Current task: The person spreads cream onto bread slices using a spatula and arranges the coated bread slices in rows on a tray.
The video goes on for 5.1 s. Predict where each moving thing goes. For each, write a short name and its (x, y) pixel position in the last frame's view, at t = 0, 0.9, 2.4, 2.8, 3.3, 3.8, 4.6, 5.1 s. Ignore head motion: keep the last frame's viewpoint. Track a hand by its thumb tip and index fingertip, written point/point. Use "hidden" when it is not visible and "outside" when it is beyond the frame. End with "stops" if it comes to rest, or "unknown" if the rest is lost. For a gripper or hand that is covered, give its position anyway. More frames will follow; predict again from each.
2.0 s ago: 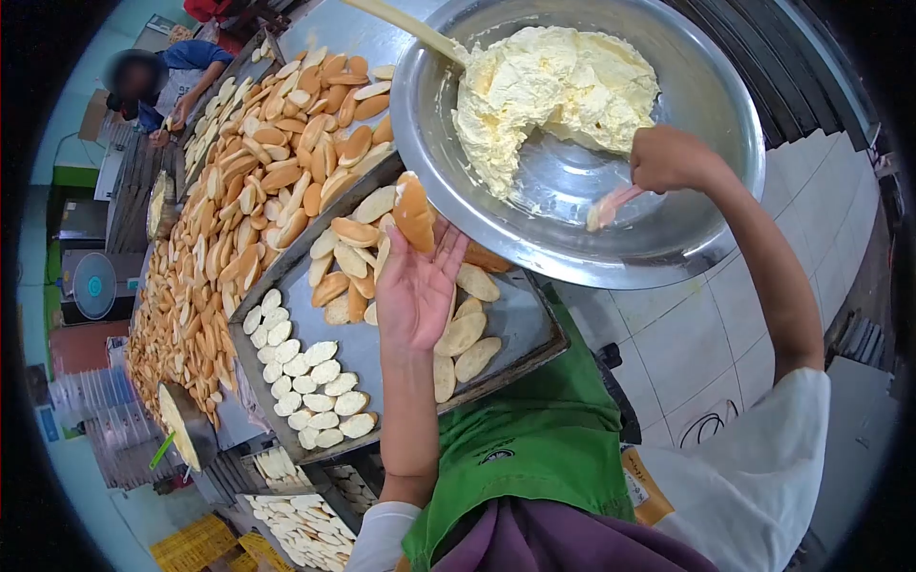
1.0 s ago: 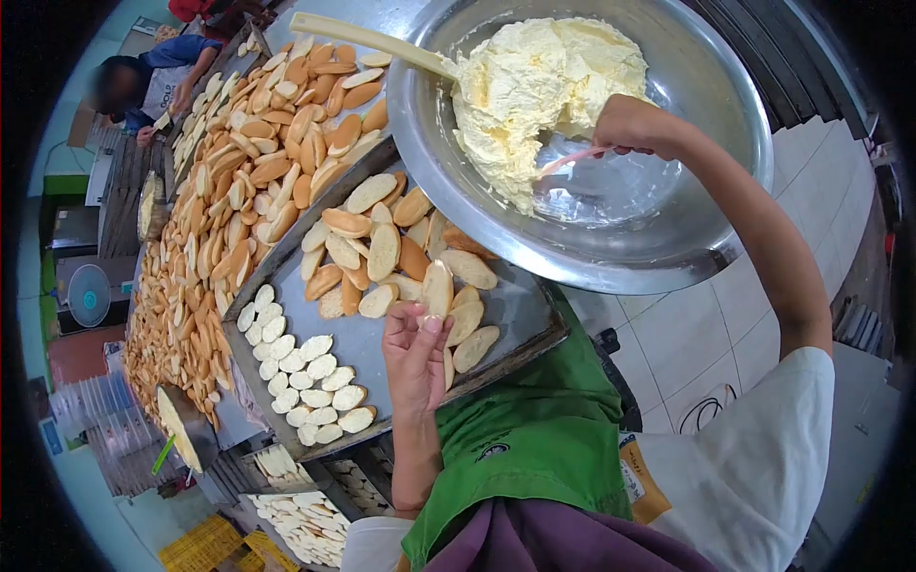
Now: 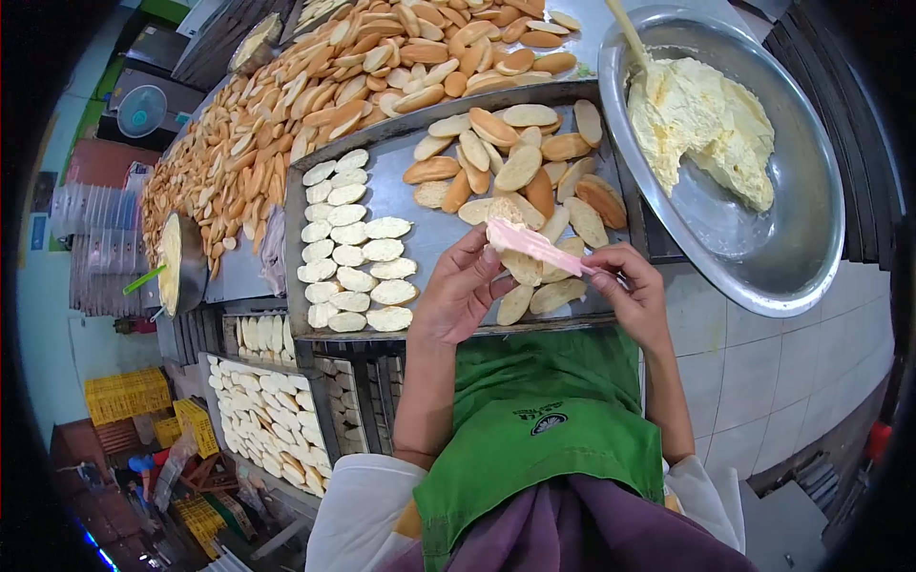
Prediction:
pink spatula: (537, 247) (538, 218) (478, 242) (624, 191) (695, 194) (739, 177) (532, 241) (545, 253)
oval bread slice: (514, 246) (509, 280) (381, 244) (380, 233) (426, 230) (504, 232) (460, 231) (448, 226)
left hand: (493, 249)/(504, 218) (497, 286)/(501, 233) (373, 259)/(354, 224) (370, 252)/(344, 222) (407, 249)/(392, 213) (474, 245)/(471, 202) (461, 248)/(440, 193) (442, 239)/(425, 203)
right hand: (595, 277)/(590, 263) (605, 252)/(605, 241) (531, 278)/(520, 270) (702, 264)/(686, 237) (721, 197)/(720, 206) (770, 212)/(768, 229) (604, 279)/(599, 257) (602, 278)/(600, 262)

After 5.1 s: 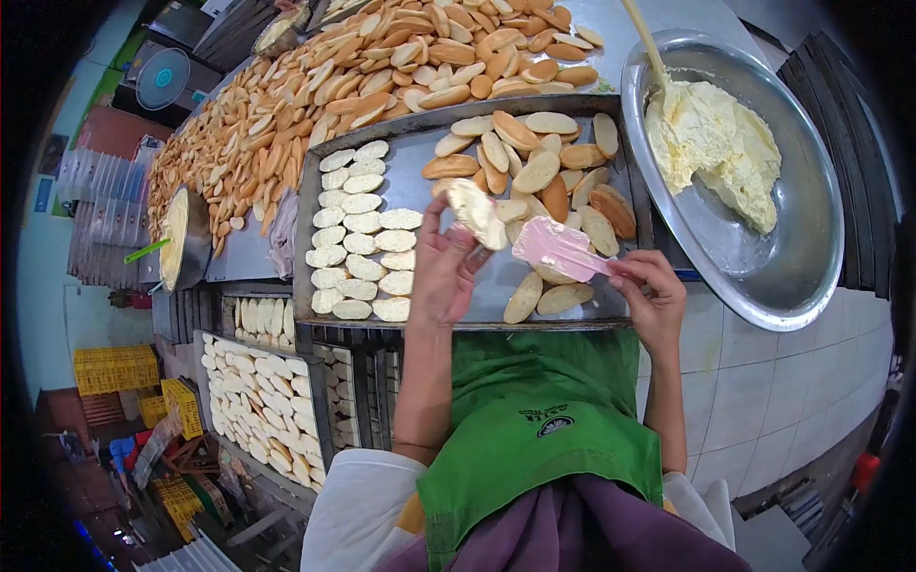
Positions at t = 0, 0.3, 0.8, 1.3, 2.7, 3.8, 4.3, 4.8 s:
pink spatula: (561, 252) (542, 222) (580, 207) (589, 218) (599, 220) (564, 264) (553, 236) (549, 248)
oval bread slice: (477, 213) (528, 265) (429, 202) (399, 196) stops
oval bread slice: (475, 188) (475, 188) (475, 188) (475, 188) hidden (481, 216) (529, 282) (523, 247)
left hand: (466, 228)/(451, 192) (513, 269)/(510, 224) (415, 202)/(425, 183) (396, 186)/(402, 180) (481, 199)/(478, 176) (462, 221)/(449, 181) (521, 281)/(527, 231) (514, 258)/(502, 210)
right hand: (614, 280)/(613, 264) (596, 260)/(594, 242) (607, 259)/(609, 242) (614, 270)/(617, 251) (619, 274)/(618, 258) (617, 291)/(615, 273) (617, 271)/(609, 253) (609, 285)/(608, 265)

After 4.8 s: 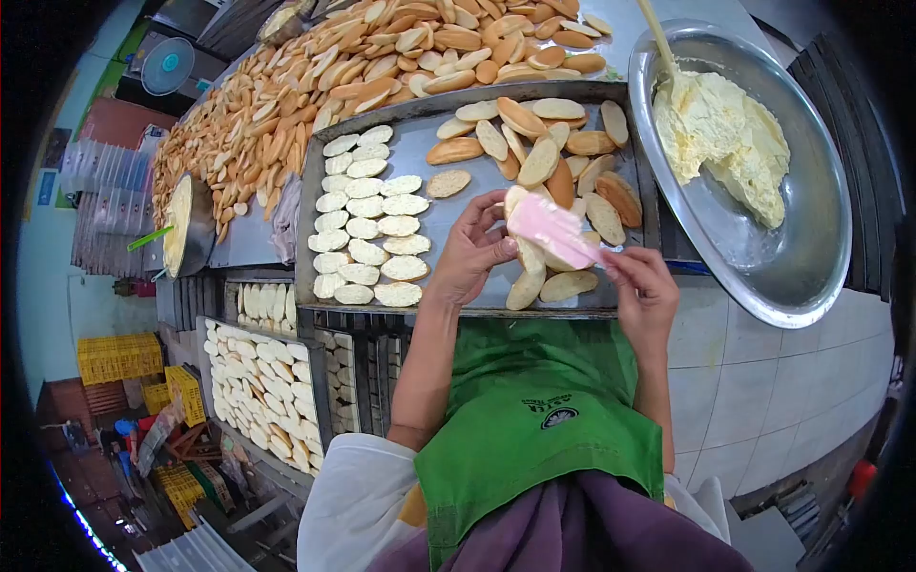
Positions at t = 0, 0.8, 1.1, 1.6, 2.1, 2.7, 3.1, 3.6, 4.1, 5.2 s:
pink spatula: (552, 233) (568, 228) (566, 297) (565, 244) (576, 212) (575, 230) (582, 233) (590, 237) (590, 229) (747, 186)
oval bread slice: (527, 232) (517, 259) (496, 235) (484, 222) (503, 254) (425, 284) (428, 290) (392, 165) stops
oval bread slice: (448, 183) (448, 183) (448, 183) (448, 183) (448, 183) (448, 183) (448, 183) (448, 183) (448, 183) (500, 221)
left hand: (517, 243)/(506, 194) (497, 268)/(515, 213) (481, 240)/(483, 196) (479, 233)/(464, 192) (486, 264)/(494, 203) (426, 297)/(410, 262) (419, 300)/(407, 272) (388, 172)/(371, 159) (387, 170)/(376, 158) (476, 218)/(497, 196)
right hand: (614, 272)/(613, 252) (626, 269)/(617, 253) (618, 309)/(605, 301) (616, 277)/(611, 262) (614, 262)/(612, 243) (614, 271)/(605, 260) (619, 277)/(612, 266) (626, 279)/(618, 269) (628, 275)/(621, 263) (769, 206)/(768, 223)

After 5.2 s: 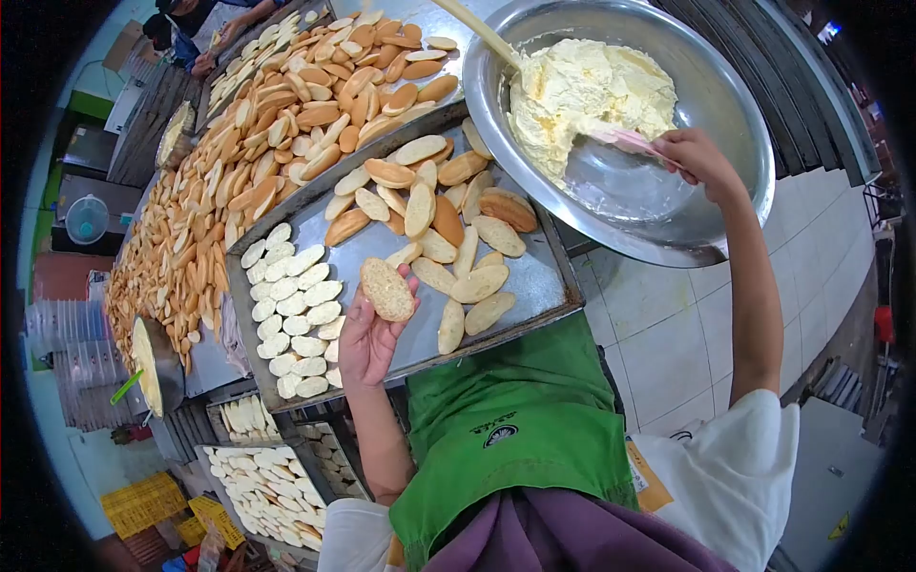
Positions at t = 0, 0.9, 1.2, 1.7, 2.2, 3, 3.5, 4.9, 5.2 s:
pink spatula: (624, 140) (443, 287) (452, 289) (440, 268) (426, 262) (416, 266) (448, 245) (633, 171) (596, 191)
oval bread slice: (386, 289) (381, 285) (391, 286) (429, 323) (366, 309) (397, 315) (360, 328) (382, 359) (382, 359)
oval bread slice: (405, 255) (405, 255) (405, 255) (405, 255) (405, 255) (405, 255) (405, 255) (403, 252) (376, 277)
left hand: (362, 297)/(378, 266) (379, 302)/(366, 258) (377, 301)/(376, 260) (410, 337)/(420, 288) (345, 329)/(357, 269) (363, 319)/(386, 285) (349, 344)/(341, 295) (408, 273)/(401, 254) (386, 289)/(379, 262)
right hand: (655, 149)/(662, 166) (514, 302)/(502, 288) (516, 294)/(507, 282) (507, 279)/(500, 266) (486, 287)/(478, 267) (484, 280)/(472, 266) (508, 272)/(501, 254) (673, 174)/(669, 173) (632, 184)/(637, 192)

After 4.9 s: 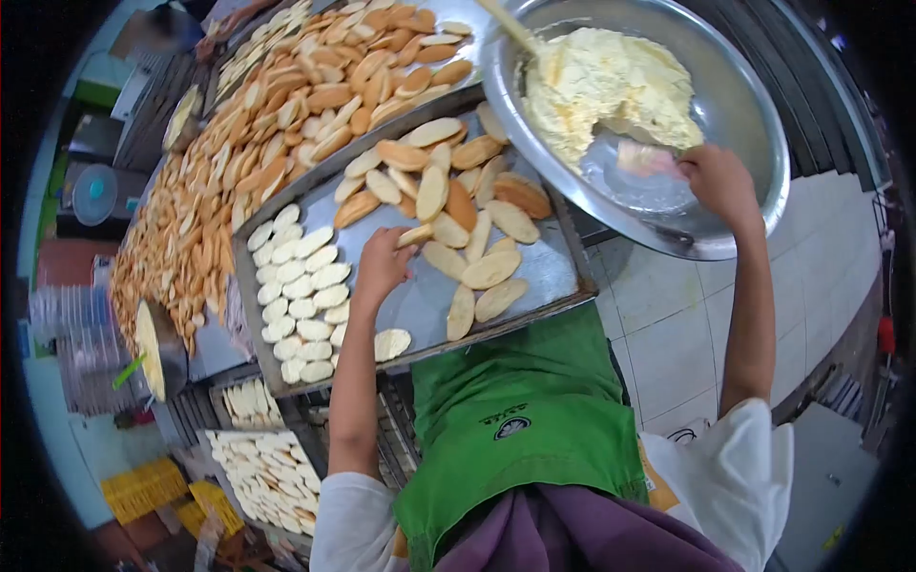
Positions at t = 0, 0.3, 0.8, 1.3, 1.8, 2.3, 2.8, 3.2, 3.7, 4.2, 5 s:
pink spatula: (651, 160) (612, 179) (592, 156) (505, 206) (444, 265) (448, 241) (477, 220) (489, 229) (498, 225) (496, 229) (657, 179)
oval bread slice: (414, 236) (390, 256) (401, 256) (431, 245) (369, 264) (423, 298) (369, 285) (402, 318) (420, 319) (435, 333) (453, 322)
oval bread slice: (459, 313) (459, 313) (459, 313) (459, 313) (459, 313) (459, 313) (459, 313) (459, 313) (459, 313) (459, 313) (481, 299)
left hand: (418, 256)/(412, 237) (396, 271)/(390, 244) (392, 260)/(391, 235) (416, 257)/(427, 213) (367, 283)/(351, 233) (409, 305)/(409, 249) (356, 290)/(365, 268) (396, 312)/(408, 299) (414, 312)/(425, 298) (423, 321)/(434, 314) (481, 307)/(479, 285)
right hand: (691, 165)/(687, 164) (648, 174)/(653, 182) (639, 167)/(634, 179) (587, 238)/(577, 227) (522, 285)/(508, 267) (524, 257)/(511, 243) (534, 258)/(529, 240) (541, 266)/(537, 245) (551, 264)/(547, 243) (553, 266)/(549, 245) (690, 164)/(690, 159)

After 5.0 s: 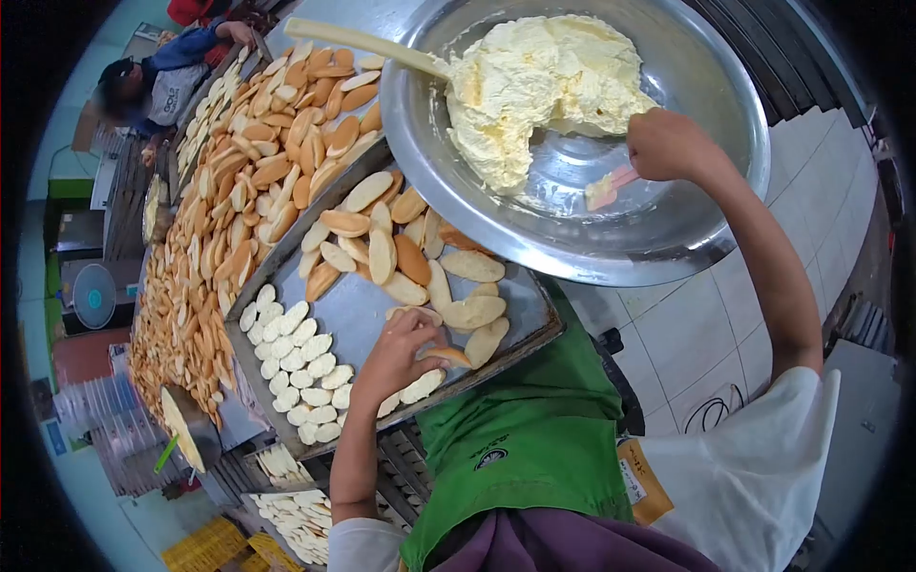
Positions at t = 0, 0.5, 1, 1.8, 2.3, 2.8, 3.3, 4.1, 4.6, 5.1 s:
pink spatula: (610, 186) (602, 204) (528, 181) (583, 165) (552, 190) (575, 181) (468, 194) (402, 373) (413, 362) (622, 164)
oval bread slice: (447, 356) (407, 340) (455, 335) (436, 350) (440, 357) (441, 364) (390, 343) (355, 399) (363, 406) (382, 367)
left hand: (446, 367)/(439, 347) (406, 336)/(408, 307) (431, 336)/(446, 303) (415, 359)/(431, 323) (415, 365)/(435, 330) (409, 374)/(437, 332) (367, 358)/(379, 303) (336, 394)/(360, 342) (346, 414)/(366, 341) (346, 379)/(385, 340)
right hand: (645, 159)/(645, 151) (639, 174)/(637, 176) (575, 170)/(572, 180) (609, 126)/(616, 129) (587, 152)/(582, 153) (601, 144)/(598, 146) (574, 208)/(554, 202) (480, 357)/(448, 353) (507, 349)/(483, 349) (651, 130)/(650, 123)

